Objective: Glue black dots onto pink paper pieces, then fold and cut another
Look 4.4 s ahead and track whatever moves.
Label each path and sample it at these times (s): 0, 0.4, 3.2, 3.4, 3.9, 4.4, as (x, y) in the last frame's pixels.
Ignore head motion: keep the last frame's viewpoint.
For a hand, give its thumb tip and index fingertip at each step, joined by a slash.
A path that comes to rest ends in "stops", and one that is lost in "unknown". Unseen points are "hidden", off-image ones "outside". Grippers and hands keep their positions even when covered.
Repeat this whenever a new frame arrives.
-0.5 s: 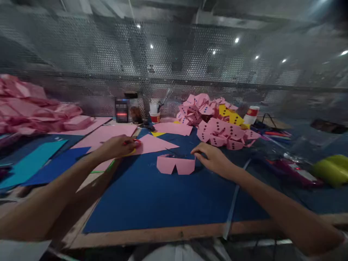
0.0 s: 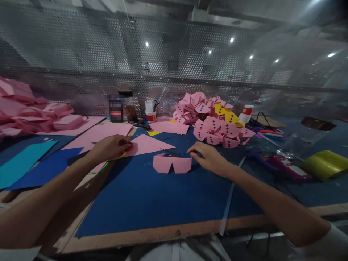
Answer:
red and yellow scissors: (125, 151) (122, 153) (83, 156) stops
large cut pink paper sheet: (111, 135) (111, 135) hidden (108, 138) (106, 134) (102, 135)
right hand: (192, 153)/(188, 154) (192, 152)/(188, 154) (189, 160)/(190, 162) stops

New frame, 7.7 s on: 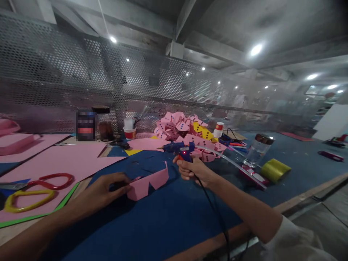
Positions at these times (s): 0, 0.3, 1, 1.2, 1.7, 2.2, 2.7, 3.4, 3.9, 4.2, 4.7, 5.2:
pink paper glasses: (148, 183) (149, 183) (144, 184) (144, 183) (144, 180) (142, 177) stops
blue hot glue gun: (180, 149) (181, 152) (179, 156) (181, 156) (181, 155) (181, 163) (173, 173) (170, 175) stops
left hand: (133, 185)/(131, 190) (133, 183)/(130, 191) (126, 185)/(126, 185) stops
right hand: (177, 161)/(175, 163) (177, 164)/(175, 165) (172, 169)/(172, 169) (174, 169)/(173, 170) (175, 170)/(175, 171) (173, 175)/(174, 178) (170, 184)/(176, 186) (168, 188)/(179, 188) stops

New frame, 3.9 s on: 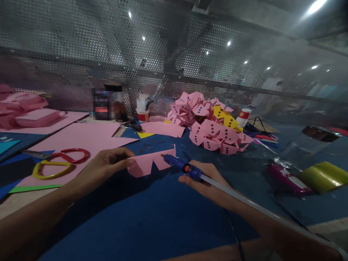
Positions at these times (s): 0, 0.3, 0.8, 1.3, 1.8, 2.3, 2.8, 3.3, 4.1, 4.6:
pink paper glasses: (152, 161) (152, 161) (152, 162) (151, 162) (151, 161) (153, 165) (149, 175) (146, 182) (146, 188) (146, 188)
blue hot glue gun: (183, 166) (183, 167) (183, 167) (183, 167) (185, 165) (193, 152) (183, 139) (169, 142) (164, 152) (164, 151)
left hand: (137, 159)/(134, 164) (137, 160)/(135, 164) (137, 160)/(135, 164) (136, 160)/(134, 164) (137, 158)/(135, 163) (136, 162)/(135, 165) (133, 169)/(129, 176) (129, 176)/(126, 186) (126, 182)/(125, 189) (126, 182)/(127, 188)
right hand: (179, 180)/(193, 181) (179, 179)/(195, 182) (179, 178)/(195, 181) (179, 178)/(196, 181) (181, 177)/(193, 180) (183, 169)/(189, 172) (174, 153)/(180, 157) (163, 152)/(169, 156) (159, 162)/(164, 164) (159, 162)/(165, 164)

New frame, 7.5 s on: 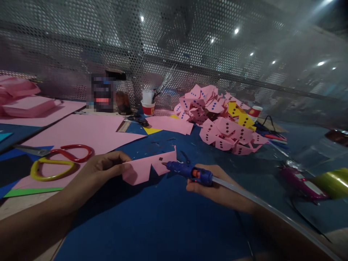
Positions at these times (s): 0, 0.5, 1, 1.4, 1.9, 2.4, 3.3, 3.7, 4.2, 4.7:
pink paper glasses: (150, 166) (149, 165) (150, 165) (150, 165) (150, 165) (150, 165) (149, 165) (149, 165) (152, 177) (152, 186)
blue hot glue gun: (190, 171) (190, 170) (189, 171) (189, 171) (189, 172) (189, 172) (188, 172) (191, 169) (200, 156) (183, 144)
left hand: (136, 162)/(130, 170) (132, 163)/(128, 168) (132, 163)/(128, 168) (131, 163)/(127, 168) (132, 163)/(128, 169) (132, 163)/(129, 169) (132, 163)/(128, 169) (132, 163)/(128, 169) (135, 170)/(130, 176) (134, 176)/(128, 185)
right hand: (186, 189)/(193, 186) (187, 188)/(200, 185) (185, 187)/(200, 185) (185, 188)/(200, 185) (185, 187)/(201, 185) (185, 187)/(202, 186) (185, 186)/(201, 186) (186, 186)/(202, 185) (192, 176)/(195, 175) (177, 162)/(185, 166)

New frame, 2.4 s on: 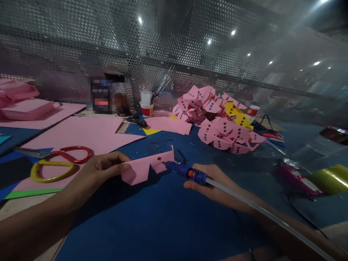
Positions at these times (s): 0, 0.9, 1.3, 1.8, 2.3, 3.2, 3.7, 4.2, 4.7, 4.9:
pink paper glasses: (149, 165) (148, 165) (148, 165) (151, 177) (151, 186) (151, 187) (151, 187) (148, 174) (145, 167) (145, 167)
blue hot glue gun: (187, 171) (186, 171) (189, 169) (197, 155) (181, 144) (172, 149) (171, 148) (186, 140) (196, 164) (194, 167)
left hand: (132, 163)/(128, 169) (131, 163)/(128, 169) (132, 163)/(128, 169) (134, 170)/(129, 176) (134, 176)/(127, 185) (135, 175)/(127, 186) (135, 175)/(127, 186) (131, 166)/(126, 174) (130, 160)/(125, 170) (130, 159)/(125, 169)
right hand: (184, 186)/(200, 184) (183, 185)/(199, 184) (185, 185)/(200, 183) (190, 175)/(193, 174) (175, 161)/(184, 165) (167, 160)/(177, 164) (168, 161)/(177, 164) (178, 157)/(183, 158) (189, 184)/(193, 181) (189, 189)/(193, 183)

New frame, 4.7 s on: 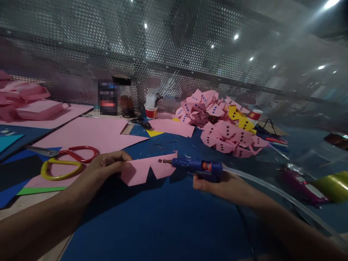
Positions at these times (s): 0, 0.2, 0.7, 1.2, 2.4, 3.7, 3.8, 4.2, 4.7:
blue hot glue gun: (199, 167) (197, 170) (195, 172) (193, 173) stops
left hand: (135, 160)/(130, 170) (135, 160)/(130, 169) (134, 161)/(130, 169) (133, 161)/(130, 169) (130, 159)/(126, 163) stops
right hand: (192, 186)/(196, 184) (192, 190)/(196, 186) (191, 193)/(196, 187) (191, 193)/(195, 187) (191, 193)/(198, 187) (188, 192)/(203, 187) (188, 192)/(203, 187) (189, 193)/(203, 187) (188, 190)/(204, 186)

